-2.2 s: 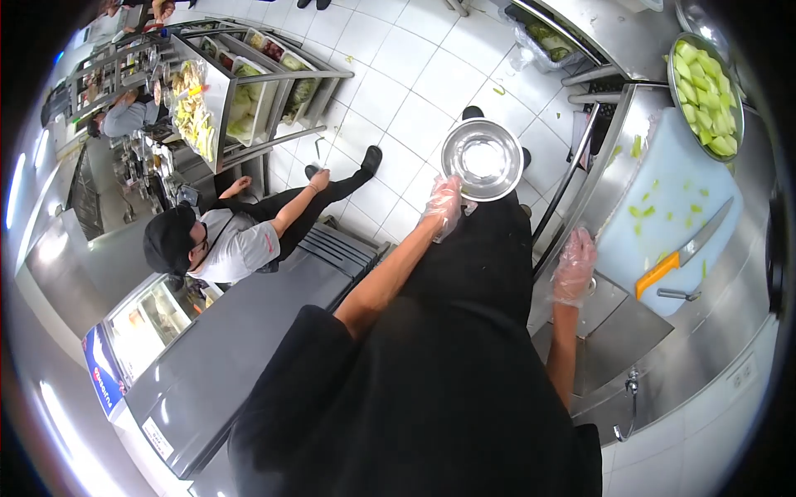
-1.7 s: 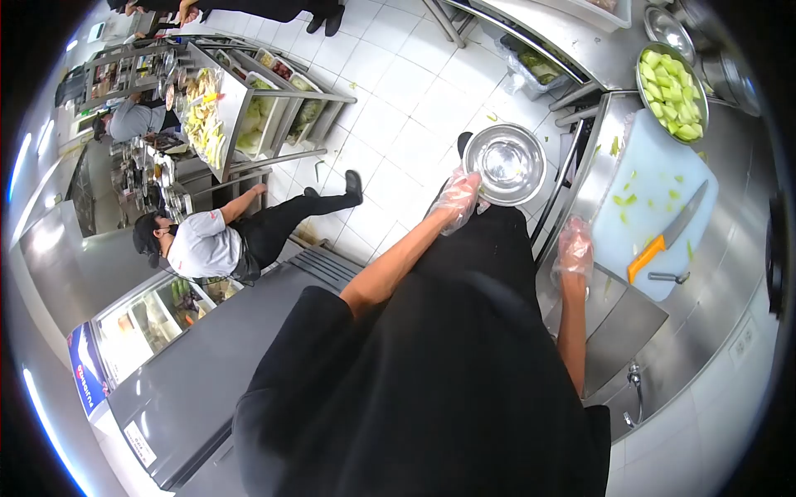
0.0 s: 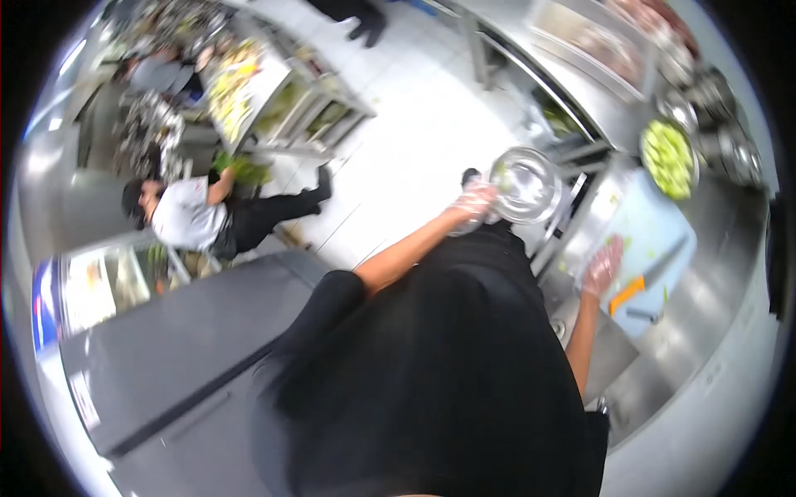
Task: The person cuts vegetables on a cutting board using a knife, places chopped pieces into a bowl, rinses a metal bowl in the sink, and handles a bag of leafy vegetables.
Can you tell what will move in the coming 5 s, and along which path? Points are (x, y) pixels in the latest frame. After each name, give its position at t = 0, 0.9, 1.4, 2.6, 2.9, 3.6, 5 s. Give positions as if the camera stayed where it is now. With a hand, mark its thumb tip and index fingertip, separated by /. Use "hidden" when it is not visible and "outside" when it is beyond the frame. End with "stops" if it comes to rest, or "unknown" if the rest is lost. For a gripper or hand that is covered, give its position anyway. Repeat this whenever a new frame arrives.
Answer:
small steel bowl: (525, 185) (566, 201) (498, 186) (487, 227) (507, 228) (514, 234) (491, 199)
yellow plastic bag of leafy greens: (243, 169) (243, 169) (243, 169) outside (605, 406) (606, 342) (599, 255)
left hand: (496, 193)/(496, 199) (547, 197)/(546, 189) (472, 205)/(473, 196) (456, 230)/(461, 231) (473, 229)/(476, 229) (479, 230)/(481, 233) (466, 202)/(474, 210)
right hand: (605, 253)/(616, 239) (596, 208)/(599, 202) (366, 177)/(351, 139) (726, 395)/(718, 389) (676, 392)/(664, 382) (567, 360)/(587, 358) (581, 275)/(591, 253)

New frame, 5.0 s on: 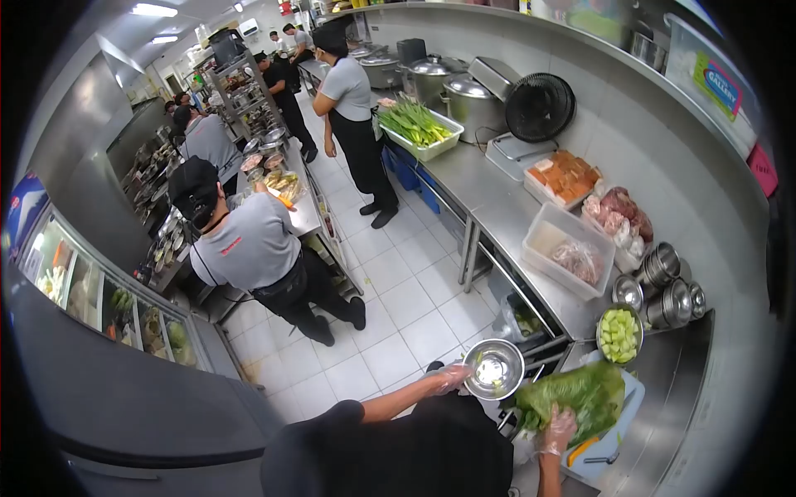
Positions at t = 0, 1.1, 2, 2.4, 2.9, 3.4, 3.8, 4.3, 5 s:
small steel bowl: (493, 369) (422, 277) (476, 263) (527, 344) (545, 367) (549, 363) (532, 358) (536, 365) (548, 368)
yellow plastic bag of leafy greens: (570, 400) (530, 181) (511, 204) stops
left hand: (474, 371)/(477, 378) (409, 286)/(415, 292) (460, 263)/(463, 270) (511, 335)/(508, 343) (529, 359)/(524, 365) (535, 359)/(533, 365) (518, 354)/(515, 362) (521, 361)/(517, 368) (534, 362)/(531, 367)
right hand: (553, 423)/(561, 404) (551, 182)/(544, 177) (568, 356)/(567, 358) (585, 405)/(593, 397) (568, 407)/(575, 409) (564, 377)/(565, 378) (558, 380)/(557, 377) (558, 386)/(558, 386) (566, 400)/(574, 406)

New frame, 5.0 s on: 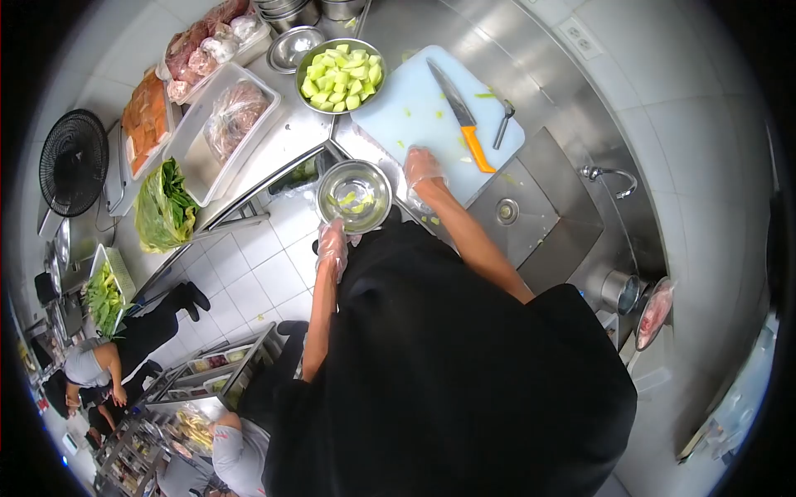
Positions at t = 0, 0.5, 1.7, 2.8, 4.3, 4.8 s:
small steel bowl: (353, 196) (353, 193) (349, 199) (336, 218) (356, 216) (355, 212)
left hand: (341, 220)/(348, 216) (342, 219)/(343, 211) (339, 223)/(345, 217) (330, 244)/(336, 240) (343, 239)/(347, 237) (344, 233)/(344, 224)
right hand: (404, 170)/(414, 157) (409, 165)/(412, 159) (395, 149)/(398, 142) (431, 197)/(430, 178) (436, 232)/(429, 219) (431, 220)/(429, 214)

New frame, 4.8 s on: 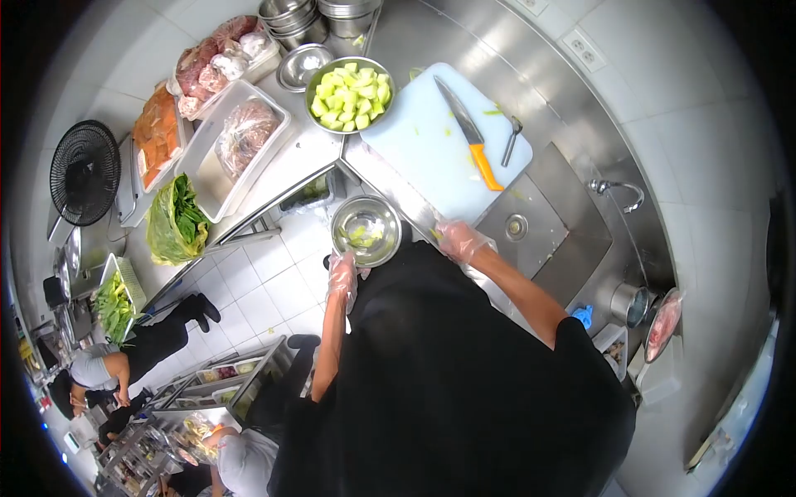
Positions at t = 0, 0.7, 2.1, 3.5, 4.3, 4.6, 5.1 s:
small steel bowl: (366, 231) (339, 234) (366, 207) (346, 234) (365, 204) (382, 189) (329, 232)
left hand: (354, 252)/(354, 243) (335, 258)/(338, 254) (355, 234)/(355, 227) (343, 247)/(330, 236) (356, 222)/(357, 216) (369, 212)/(379, 213) (326, 259)/(334, 255)
right hand: (440, 239)/(438, 232) (409, 99)/(410, 89) (417, 60)/(420, 61) (493, 109)/(493, 103) (477, 100)/(471, 88) (429, 148)/(422, 137) (443, 143)/(444, 143)

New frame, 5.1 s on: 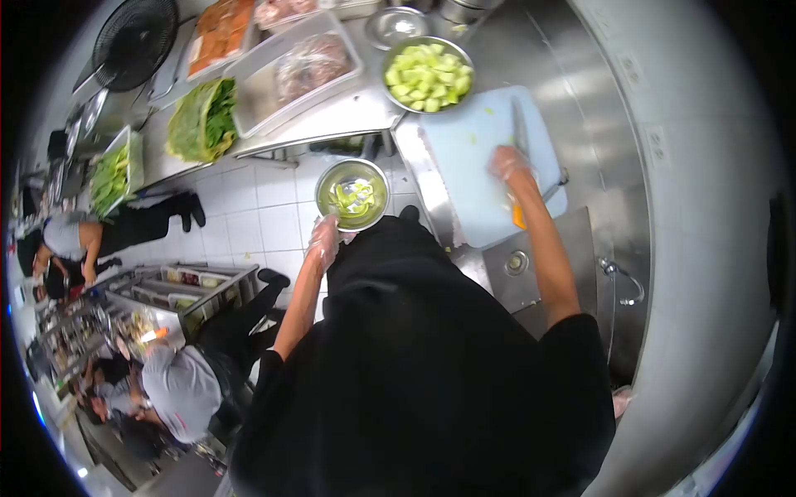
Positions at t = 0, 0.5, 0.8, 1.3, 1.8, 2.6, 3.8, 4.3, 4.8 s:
small steel bowl: (352, 195) (330, 185) (332, 161) (321, 159) (347, 218) (522, 258) (524, 267) stops
metal vegetable peeler: (555, 185) (555, 185) (555, 185) (555, 185) (555, 185) (555, 185) (573, 322) (570, 313) (549, 347)
left hand: (337, 219)/(346, 218) (318, 199)/(324, 195) (317, 217)/(326, 218) (290, 240)/(298, 242) (290, 231)/(297, 230) (424, 271)/(423, 272) (587, 244)/(586, 251) (573, 262)/(569, 262) (606, 258)/(610, 267)
right hand: (492, 161)/(493, 160) (344, 200)/(341, 194) (335, 148)/(343, 152) (317, 166)/(327, 159) (352, 252)/(366, 246) (522, 265)/(523, 267) (571, 338)/(563, 332) (576, 320)/(569, 313) (542, 360)/(537, 355)

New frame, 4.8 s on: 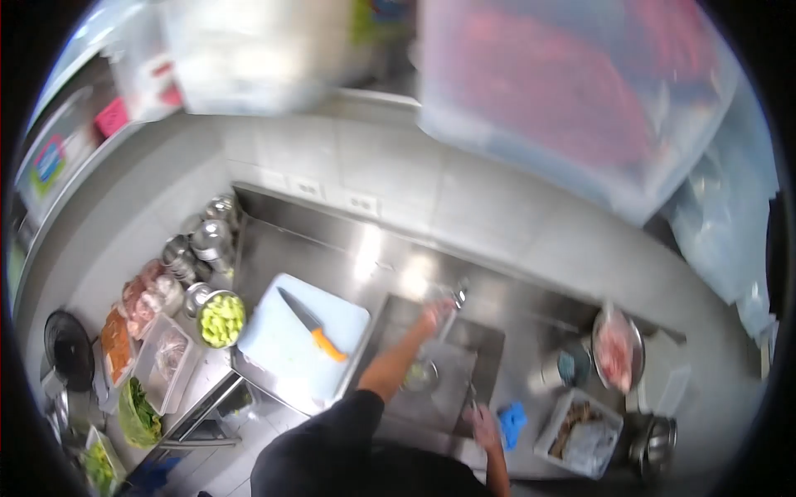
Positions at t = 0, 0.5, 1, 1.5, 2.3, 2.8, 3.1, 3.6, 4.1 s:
yellow plastic bag of leafy greens: (139, 414) (139, 414) (139, 414) (139, 414) (139, 414) (133, 414) (137, 415) (128, 419) (120, 422)
metal vegetable peeler: (474, 398) (386, 386) (154, 364) (74, 174) hidden hidden hidden hidden hidden
clear plastic tub with bagged meat: (165, 363) (165, 363) (165, 363) (165, 363) (165, 363) (165, 363) (160, 364) (167, 365) (148, 367)
left hand: (436, 299)/(449, 299) (369, 393)/(379, 377) (155, 383)/(145, 369) (122, 390)/(118, 380) (149, 429)/(138, 434) (108, 424)/(113, 424) (113, 425)/(114, 422) (92, 407)/(97, 408) (79, 405)/(82, 403)
right hand: (474, 412)/(472, 413) (383, 400)/(387, 395) (149, 384)/(146, 366) (68, 178)/(65, 173) (109, 102)/(112, 95) (150, 354)/(159, 348) (179, 351)/(196, 363) (181, 375)/(187, 376) (185, 388)/(193, 390)

